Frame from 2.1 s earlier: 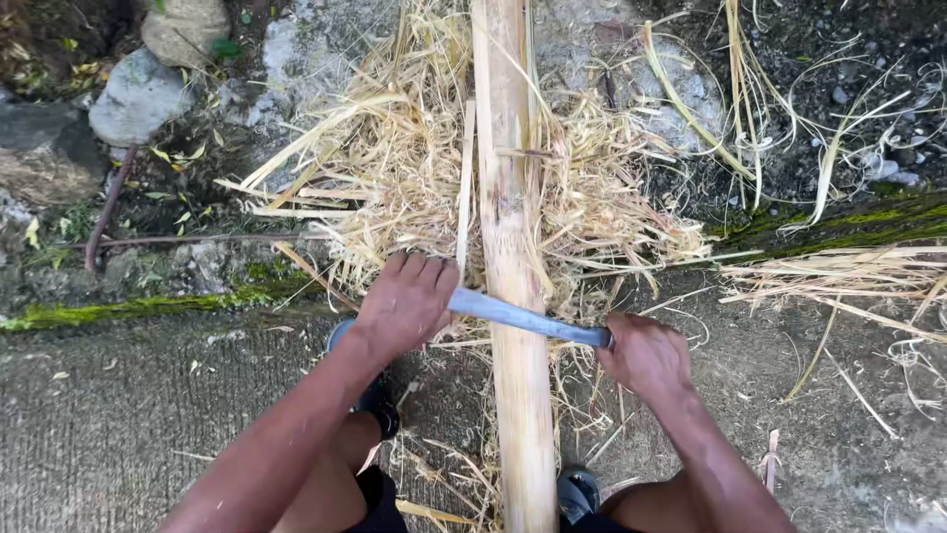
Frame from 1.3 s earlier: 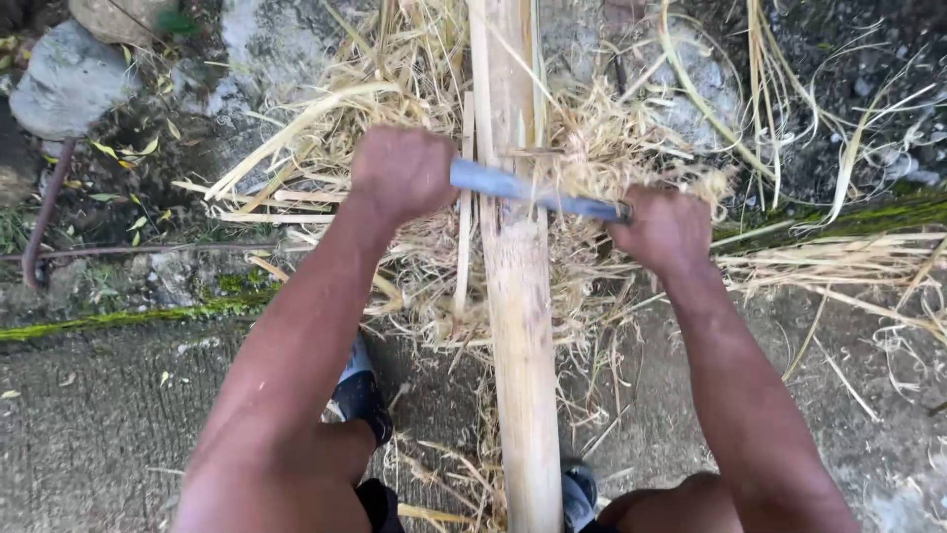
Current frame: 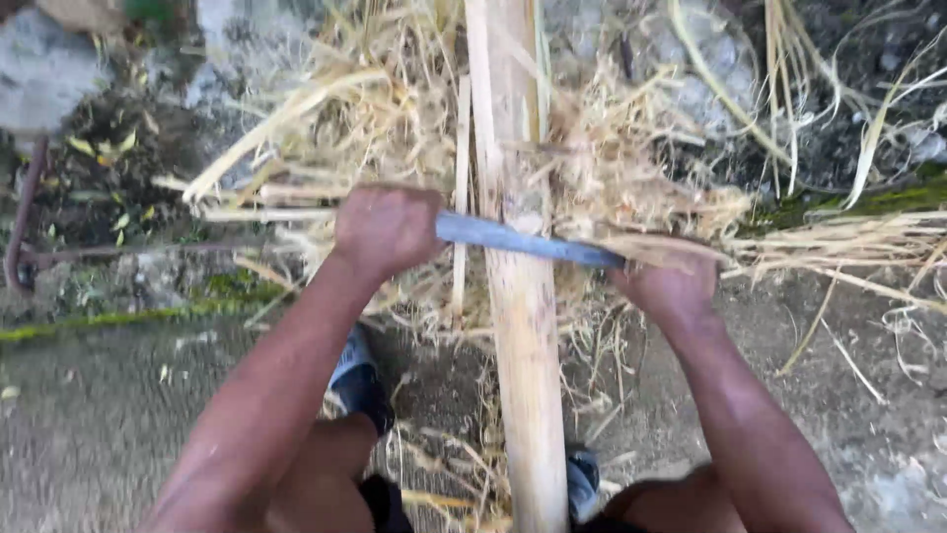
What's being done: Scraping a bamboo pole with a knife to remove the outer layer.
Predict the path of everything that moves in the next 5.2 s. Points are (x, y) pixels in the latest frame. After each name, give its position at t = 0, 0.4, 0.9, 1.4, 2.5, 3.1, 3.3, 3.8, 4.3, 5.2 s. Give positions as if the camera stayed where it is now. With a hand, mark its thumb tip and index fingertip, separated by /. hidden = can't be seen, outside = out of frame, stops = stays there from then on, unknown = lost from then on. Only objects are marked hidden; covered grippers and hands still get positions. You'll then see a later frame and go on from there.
steel knife with dark handle: (528, 243) (525, 241) (536, 225) (520, 205) (520, 242) (534, 310) (542, 257) (539, 277) (537, 362) (524, 295)
left hand: (441, 219)/(423, 222) (449, 219)/(427, 219) (442, 201)/(426, 200) (440, 190)/(410, 201) (429, 234)/(415, 235) (447, 295)/(436, 294) (457, 256)/(447, 241) (461, 262)/(437, 258) (453, 328)/(432, 331) (429, 279)/(418, 274)
right hand: (616, 269)/(636, 270) (613, 259)/(644, 276) (620, 224)/(643, 242) (605, 209)/(626, 218) (607, 235)/(632, 247) (623, 307)/(642, 301) (638, 279)/(648, 262) (624, 280)/(641, 289) (621, 349)/(630, 364) (612, 287)/(623, 296)

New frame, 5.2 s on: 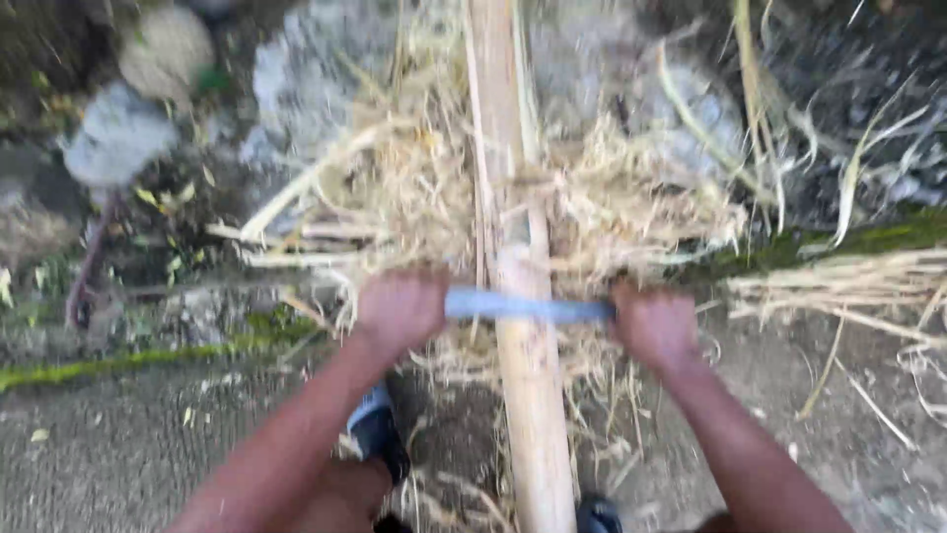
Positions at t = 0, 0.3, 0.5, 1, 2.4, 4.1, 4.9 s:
steel knife with dark handle: (530, 308) (530, 258) (522, 312) (528, 306) (520, 232) (543, 21) (531, 317)
left hand: (438, 293)/(428, 288) (446, 297)/(435, 294) (441, 283)/(431, 276) (461, 322)/(440, 287) (442, 231)/(427, 223) unknown
right hand: (615, 302)/(626, 309) (608, 322)/(628, 320) (602, 299)/(618, 293) (615, 296)/(629, 302) (608, 221)/(625, 224) (636, 38)/(649, 16) (615, 298)/(623, 308)

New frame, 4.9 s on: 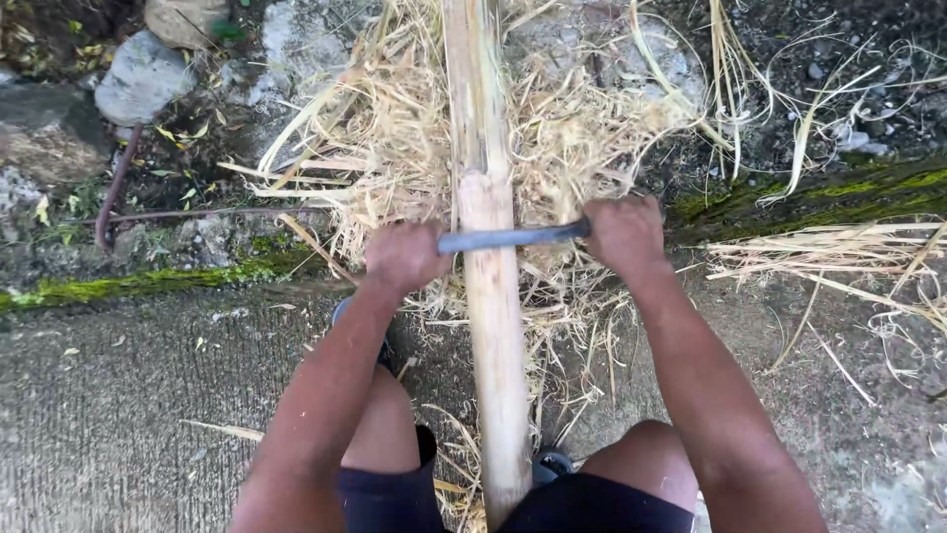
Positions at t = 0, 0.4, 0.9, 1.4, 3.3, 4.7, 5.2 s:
steel knife with dark handle: (513, 237) (522, 294) (515, 174) (521, 140) outside (523, 139) (534, 76)
left hand: (445, 249)/(434, 248) (452, 290)/(444, 277) (444, 184)/(430, 177) (441, 174)/(426, 162) outside (440, 128)/(442, 122) (449, 69)/(435, 81)
right hand: (591, 227)/(598, 236) (600, 286)/(609, 298) (596, 164)/(622, 183) (596, 145)/(628, 151) outside (622, 141)/(626, 151) (628, 81)/(637, 74)

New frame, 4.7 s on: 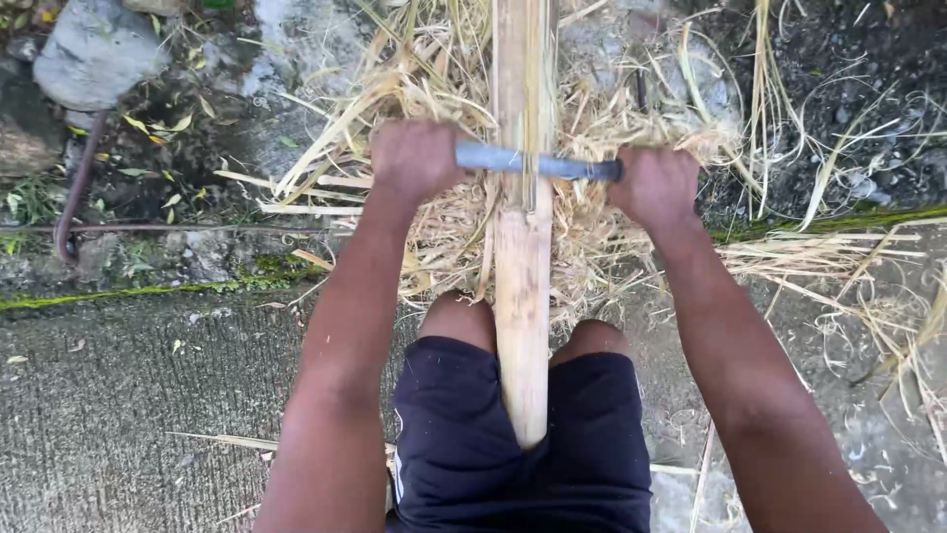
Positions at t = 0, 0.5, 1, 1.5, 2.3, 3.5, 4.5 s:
steel knife with dark handle: (536, 164) (551, 103) outside outside outside (512, 245) (512, 274)
left hand: (455, 152)/(456, 144) (468, 93)/(451, 102) outside outside outside (436, 244)/(424, 234) (448, 224)/(431, 220)
right hand: (628, 169)/(632, 179) (638, 112)/(647, 108) outside outside outside (600, 241)/(607, 243) (569, 287)/(580, 303)

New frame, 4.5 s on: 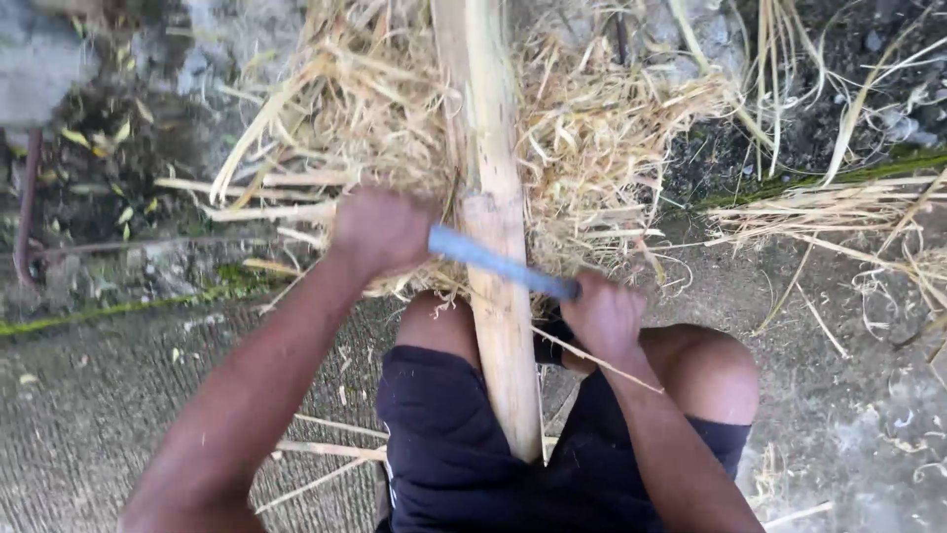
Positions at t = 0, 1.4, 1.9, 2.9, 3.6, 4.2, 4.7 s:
steel knife with dark handle: (503, 265) outside (496, 196) (510, 180) (498, 170) (497, 276) (506, 224)
right hand: (567, 273)/(581, 289) outside (590, 204)/(601, 224) (557, 234)/(604, 258) (541, 212)/(571, 203) (541, 306)/(576, 301) (549, 266)/(589, 275)

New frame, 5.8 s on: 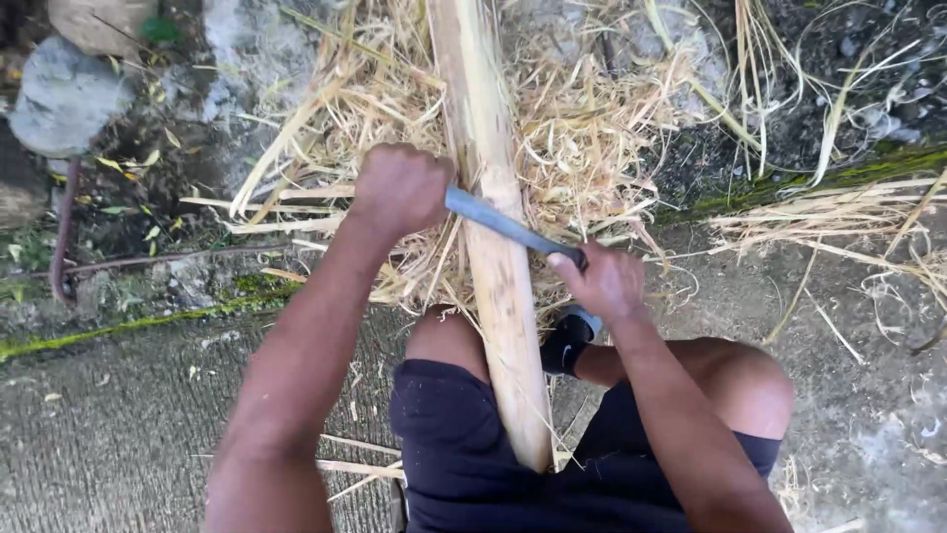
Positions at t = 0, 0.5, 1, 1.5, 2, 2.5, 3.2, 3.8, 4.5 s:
steel knife with dark handle: (511, 228) (501, 202) (514, 234) (511, 230) (515, 78) outside (503, 305) (507, 233) (504, 231)
left hand: (448, 186)/(430, 189) (444, 181)/(418, 180) (453, 180)/(428, 186) (434, 195)/(429, 194) (420, 59)/(414, 61) unknown
right hand: (550, 261)/(581, 270) (550, 246)/(585, 267) (548, 272)/(571, 281) (552, 259)/(591, 274) (574, 109)/(619, 118) (581, 18)/(629, 36) (547, 328)/(589, 336) (561, 250)/(618, 259) (554, 262)/(608, 263)

